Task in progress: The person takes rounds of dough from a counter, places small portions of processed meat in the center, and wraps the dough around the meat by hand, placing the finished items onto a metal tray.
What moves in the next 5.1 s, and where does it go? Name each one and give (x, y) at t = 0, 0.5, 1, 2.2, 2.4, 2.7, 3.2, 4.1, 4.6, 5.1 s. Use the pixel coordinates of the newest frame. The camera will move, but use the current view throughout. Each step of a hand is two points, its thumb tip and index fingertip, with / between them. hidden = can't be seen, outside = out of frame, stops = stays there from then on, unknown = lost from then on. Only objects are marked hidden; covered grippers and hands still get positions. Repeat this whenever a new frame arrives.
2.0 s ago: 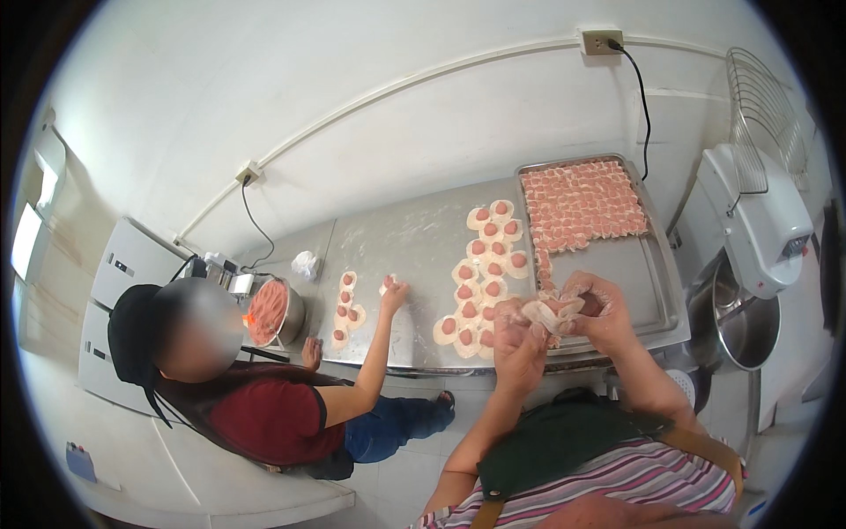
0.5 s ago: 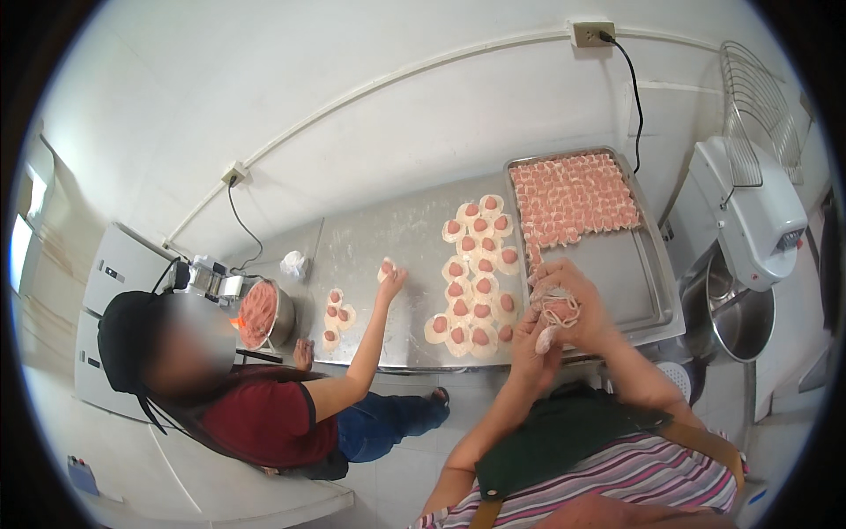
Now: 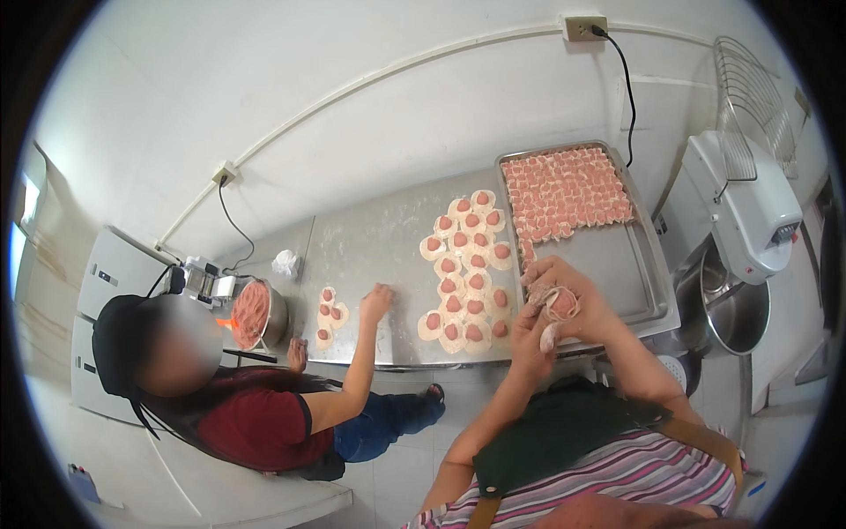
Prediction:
dough round with meat filling: (560, 304) (537, 299) (548, 299) (550, 316) (597, 263) (575, 234) hidden hidden hidden hidden
dough round with meat filling: (432, 245) (432, 245) (432, 245) (432, 245) (432, 245) (432, 245) (432, 244) (615, 339) (724, 496) (790, 427)
left hand: (544, 314)/(547, 282) (529, 309)/(530, 279) (532, 315)/(535, 283) (500, 302)/(529, 286) (462, 328)/(477, 314) (466, 358)/(477, 350) (429, 239)/(423, 232) (610, 327)/(625, 326) (731, 485)/(731, 493) (794, 418)/(793, 423)
right hand: (539, 330)/(542, 296) (520, 317)/(520, 295) (528, 321)/(532, 295) (553, 322)/(546, 306) (593, 269)/(598, 264) (576, 238)/(583, 233) (600, 278)/(608, 263) (647, 394)/(651, 382) (732, 511)/(729, 509) unknown

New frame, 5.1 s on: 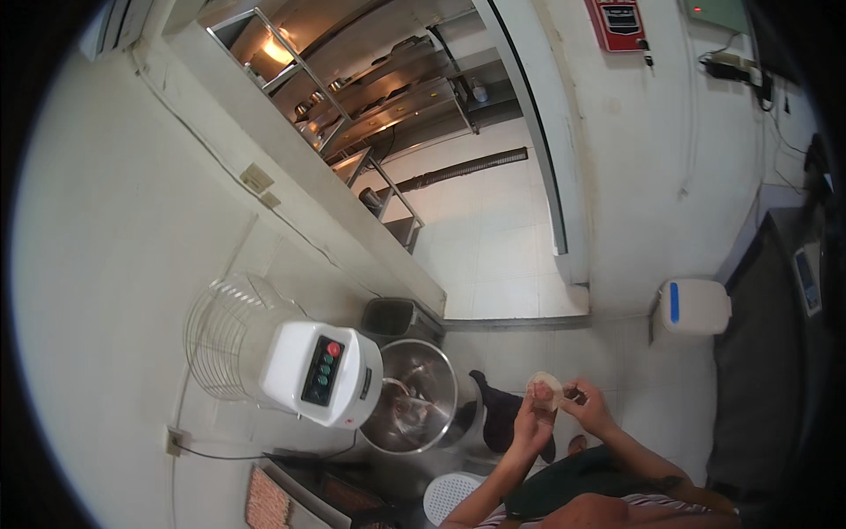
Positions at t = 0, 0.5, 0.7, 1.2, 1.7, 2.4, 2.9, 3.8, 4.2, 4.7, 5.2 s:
dough round with meat filling: (543, 391) (531, 271) (505, 242) (464, 208) (456, 209) (418, 316) (443, 304) (458, 218) (461, 216) (460, 215) (446, 211)
left hand: (529, 390)/(542, 381) (517, 279)/(524, 277) (500, 254)/(507, 251) (459, 219)/(467, 219) (453, 221)/(460, 219) (416, 335)/(414, 326) (449, 309)/(443, 312) (459, 229)/(458, 234) (463, 229)/(463, 233) (461, 227)/(461, 231) (447, 224)/(449, 226)
right hand: (568, 394)/(565, 394) (529, 261)/(530, 268) (511, 234)/(511, 240) (470, 205)/(471, 209) (459, 206)/(460, 209) (423, 308)/(424, 317) (445, 300)/(444, 308) (467, 216)/(464, 221) (469, 213)/(467, 217) (467, 214)/(467, 219) (456, 210)/(452, 213)

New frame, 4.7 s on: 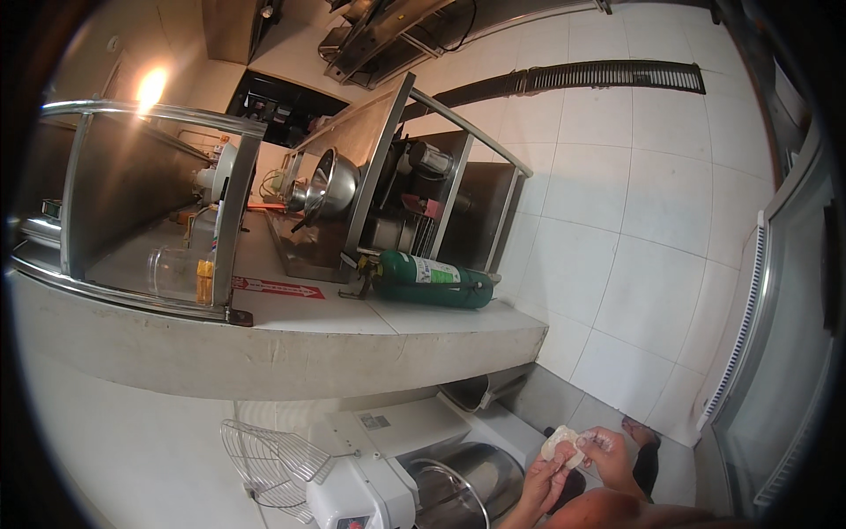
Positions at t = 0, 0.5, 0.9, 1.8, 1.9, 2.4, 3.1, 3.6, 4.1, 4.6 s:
dough round with meat filling: (564, 447) (533, 459) (437, 527) outside outside outside outside outside outside outside
left hand: (558, 456)/(561, 440) (526, 465)/(534, 454) outside/(444, 517) outside outside outside outside outside outside outside
right hand: (583, 440)/(579, 444) (549, 470)/(545, 456) outside/(426, 525) outside outside outside outside outside outside outside

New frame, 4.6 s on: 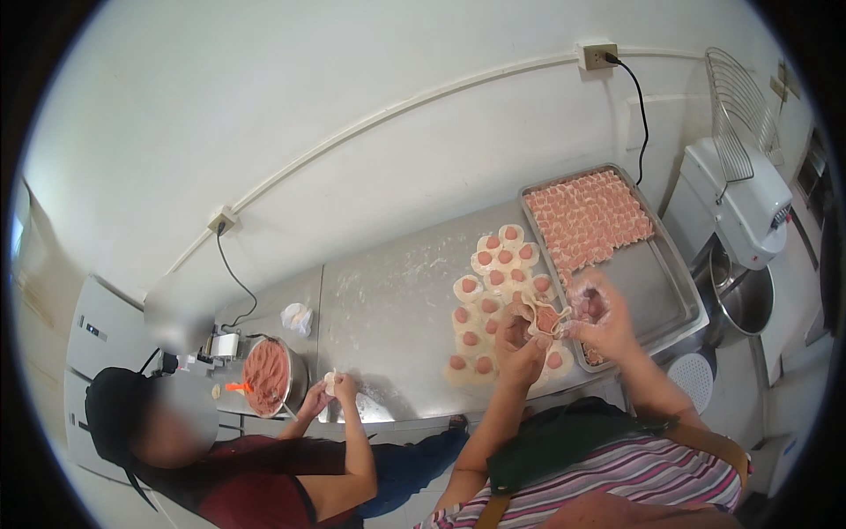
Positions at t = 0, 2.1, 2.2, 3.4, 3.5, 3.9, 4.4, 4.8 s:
dough round with meat filling: (546, 319) (575, 310) (580, 314) (613, 256) (615, 259) hidden hidden hidden
dough round with meat filling: (468, 284) (468, 284) (468, 284) (468, 284) (468, 284) (468, 284) (466, 295) (500, 283)
left hand: (546, 338)/(527, 313) (554, 324)/(574, 310) (556, 321)/(578, 308) (581, 272)/(588, 278) (576, 273)/(587, 281) (566, 277)/(580, 280) (452, 296)/(448, 297) (479, 276)/(493, 270)
right hand: (563, 330)/(567, 311) (572, 334)/(565, 302) (581, 335)/(570, 304) (610, 265)/(615, 248) (613, 268)/(617, 250) (615, 276)/(616, 261) (554, 312)/(549, 301) (526, 281)/(522, 280)

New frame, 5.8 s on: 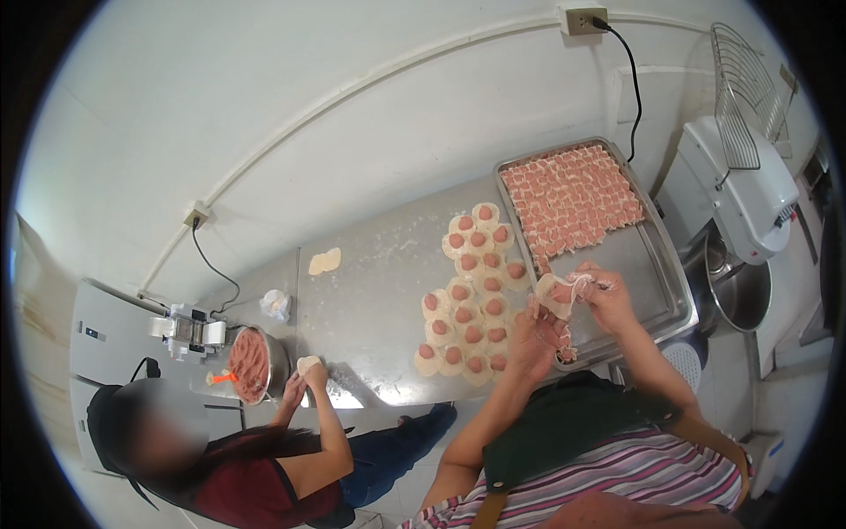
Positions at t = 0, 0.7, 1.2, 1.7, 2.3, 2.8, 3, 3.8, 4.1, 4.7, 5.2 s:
dough round with meat filling: (558, 294) (540, 322) (570, 288) (575, 298) (567, 302) (573, 314) (587, 317) (595, 304) (600, 294) (627, 260) (608, 242)
left hand: (531, 304)/(550, 293) (519, 323)/(523, 309) (564, 313)/(556, 295) (549, 293)/(548, 272) (563, 328)/(545, 302) (556, 333)/(561, 288) (570, 325)/(582, 294) (570, 324)/(581, 296) (578, 314)/(581, 285) (545, 286)/(560, 279) (534, 309)/(542, 303)
right hand: (579, 288)/(569, 281) (563, 322)/(560, 304) (586, 306)/(590, 294) (593, 296)/(588, 275) (585, 328)/(591, 311) (584, 340)/(592, 312) (564, 338)/(572, 299) (566, 336)/(575, 303) (567, 327)/(574, 289) (625, 271)/(629, 261) (605, 246)/(612, 233)

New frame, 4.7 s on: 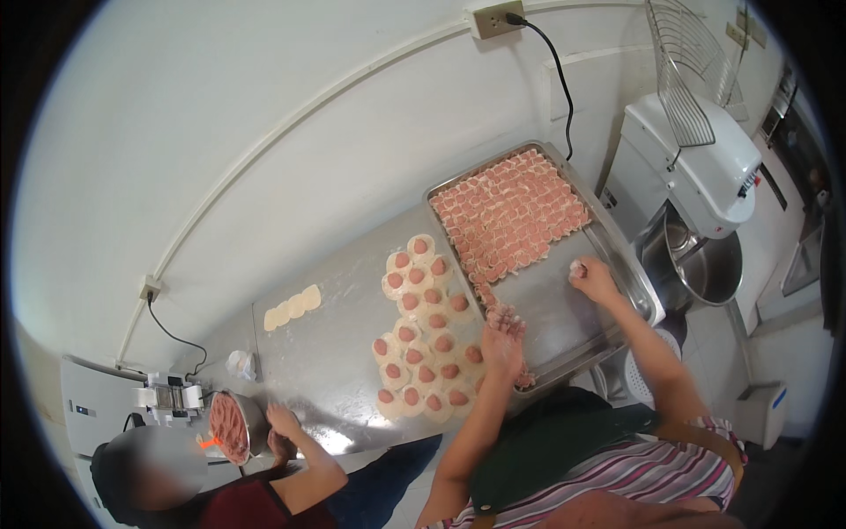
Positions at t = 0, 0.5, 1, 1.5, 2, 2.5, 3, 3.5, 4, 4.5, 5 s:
dough round with meat filling: (578, 270) (555, 251) hidden hidden hidden hidden hidden hidden hidden hidden hidden
dough round with meat filling: (394, 279) (394, 279) (400, 279) (401, 330) (409, 381) (452, 394) (496, 372) (499, 377) (510, 357) (506, 349) (504, 352)
left hand: (489, 317)/(505, 306) (479, 345)/(488, 336) (391, 287)/(386, 287) (382, 334)/(396, 327) (405, 380)/(411, 368) (436, 390)/(451, 382) (457, 378)/(475, 359) (474, 382)/(476, 361) (475, 353)/(480, 332) (483, 347)/(481, 330) (474, 340)/(476, 325)
right hand: (576, 282)/(580, 271) (553, 257)/(558, 242) (587, 297)/(590, 280) (415, 319)/(413, 316) (424, 360)/(423, 365) (459, 390)/(453, 378) (524, 355)/(513, 343) (525, 361)/(517, 340) (532, 351)/(529, 340) (519, 363)/(520, 333) (533, 346)/(516, 323)

